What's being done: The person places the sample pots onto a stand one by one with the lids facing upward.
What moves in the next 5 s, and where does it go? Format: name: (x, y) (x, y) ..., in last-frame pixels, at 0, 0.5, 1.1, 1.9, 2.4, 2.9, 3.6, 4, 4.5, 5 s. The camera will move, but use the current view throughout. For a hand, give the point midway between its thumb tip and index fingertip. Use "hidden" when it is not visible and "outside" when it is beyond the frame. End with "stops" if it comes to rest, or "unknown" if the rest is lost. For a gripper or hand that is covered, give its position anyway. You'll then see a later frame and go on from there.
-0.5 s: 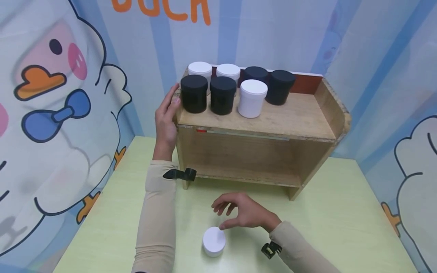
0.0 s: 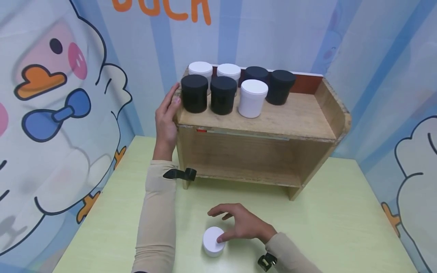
white lidded sample pot: (214, 241) (214, 241) (214, 241) (215, 241) (218, 235) (227, 223) (233, 209) (238, 202) (244, 192) (248, 182)
right hand: (212, 220) (212, 228) (212, 233) (213, 234) (217, 228) (224, 216) (230, 202) (234, 195) (240, 186) (244, 175)

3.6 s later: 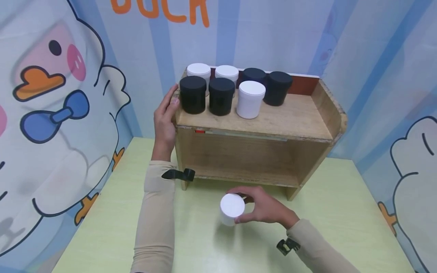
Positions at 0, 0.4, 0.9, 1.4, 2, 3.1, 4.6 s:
white lidded sample pot: (231, 209) (236, 202) (243, 192) (247, 182) (252, 170) (268, 128) (279, 103)
right hand: (229, 202) (233, 195) (239, 187) (242, 175) (248, 164) (263, 122) (276, 97)

